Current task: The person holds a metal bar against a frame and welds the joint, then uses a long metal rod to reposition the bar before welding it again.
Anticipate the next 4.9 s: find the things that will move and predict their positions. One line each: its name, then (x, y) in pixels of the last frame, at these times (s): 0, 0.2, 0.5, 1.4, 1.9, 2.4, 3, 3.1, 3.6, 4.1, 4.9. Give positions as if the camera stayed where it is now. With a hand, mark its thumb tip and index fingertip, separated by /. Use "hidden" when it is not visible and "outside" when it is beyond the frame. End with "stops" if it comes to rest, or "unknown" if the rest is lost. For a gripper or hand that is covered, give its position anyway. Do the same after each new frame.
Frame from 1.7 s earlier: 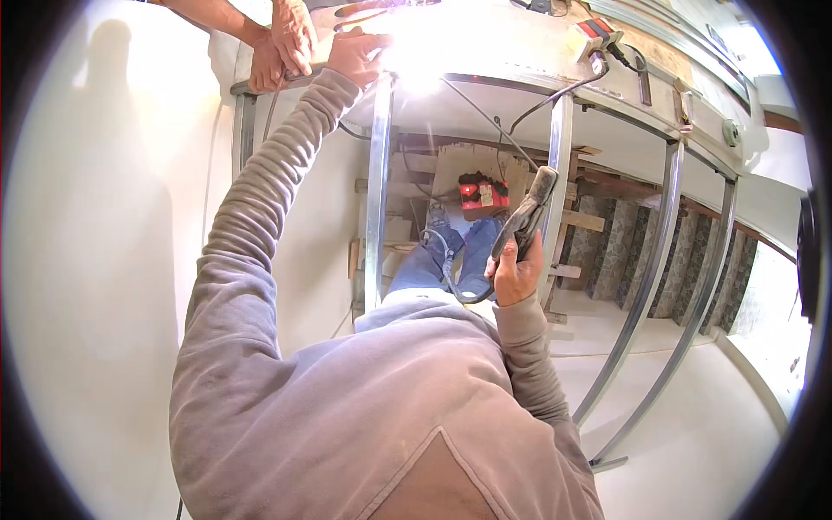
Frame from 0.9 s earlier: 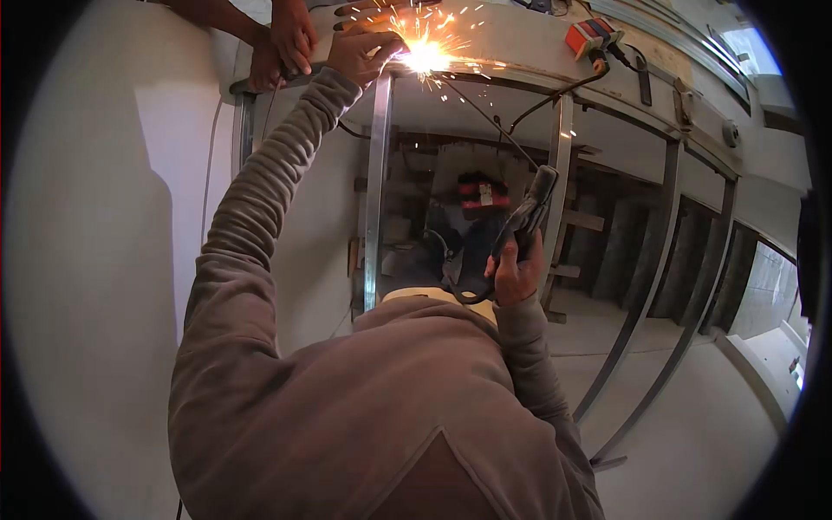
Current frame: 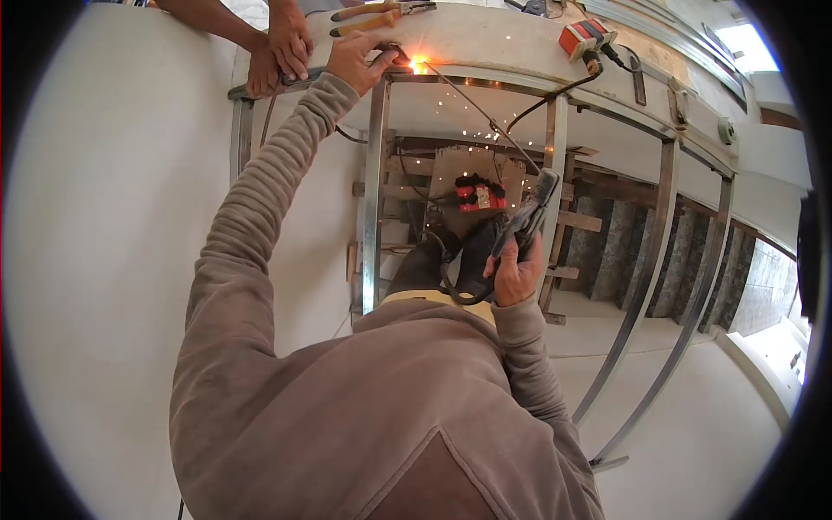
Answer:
welding electrode holder with rod: (529, 214) (528, 215) (530, 216) (532, 259) (496, 292) (423, 283) (479, 314) (517, 330) (534, 315) (524, 295) (518, 298)
left hand: (393, 53)/(391, 43) (397, 55)/(394, 44) (398, 53)/(395, 41) (396, 47)/(393, 36) (378, 25)/(379, 19) (397, 44)/(397, 33) (346, 19)/(348, 13) (335, 38)/(337, 31) (365, 54)/(362, 38) (363, 35)/(361, 14) (393, 65)/(394, 50)
right hand: (510, 235)/(510, 229) (509, 235)/(510, 230) (510, 235)/(511, 230) (511, 293)/(505, 266) (474, 326)/(476, 289) (416, 319)/(425, 287) (449, 335)/(457, 320) (477, 339)/(488, 327) (500, 311)/(517, 303) (488, 288)/(503, 281) (486, 290)/(499, 285)

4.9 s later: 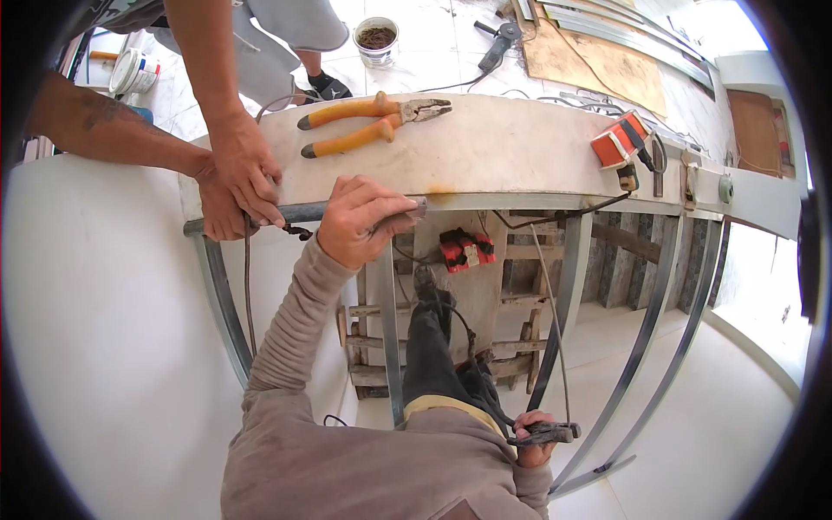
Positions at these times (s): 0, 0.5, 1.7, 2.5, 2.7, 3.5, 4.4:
welding electrode holder with rod: (547, 433) (547, 434) (565, 420) (603, 328) (606, 315) (599, 316) (535, 457)
left hand: (407, 221)/(408, 204) (407, 216)/(411, 204) (348, 216)/(347, 191) (354, 221)/(360, 198) (351, 220)/(360, 197) (344, 223)/(356, 199) (386, 341)/(374, 322)
right hand: (520, 429)/(529, 422) (517, 431)/(529, 424) (531, 426)/(542, 414) (571, 337)/(572, 329) (571, 326)/(572, 319) (568, 324)/(569, 317) (516, 474)/(514, 453)

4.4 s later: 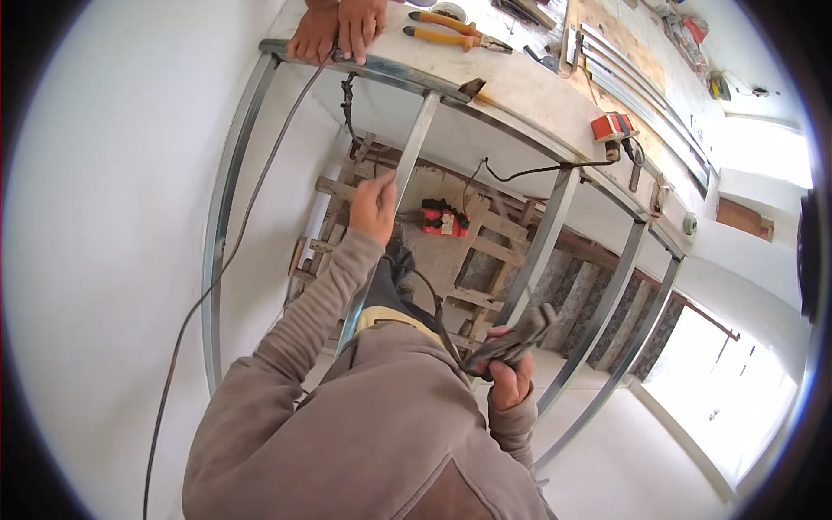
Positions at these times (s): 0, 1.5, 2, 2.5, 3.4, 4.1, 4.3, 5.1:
welding electrode holder with rod: (517, 338) (363, 253) (367, 241) (369, 239) stops
left hand: (394, 191)/(390, 173) (389, 264)/(375, 233) (388, 261)/(377, 230) (387, 259)/(376, 230) (389, 260)/(379, 232) stops
right hand: (494, 358)/(493, 334) (365, 297)/(385, 260) (366, 285)/(388, 249) stops

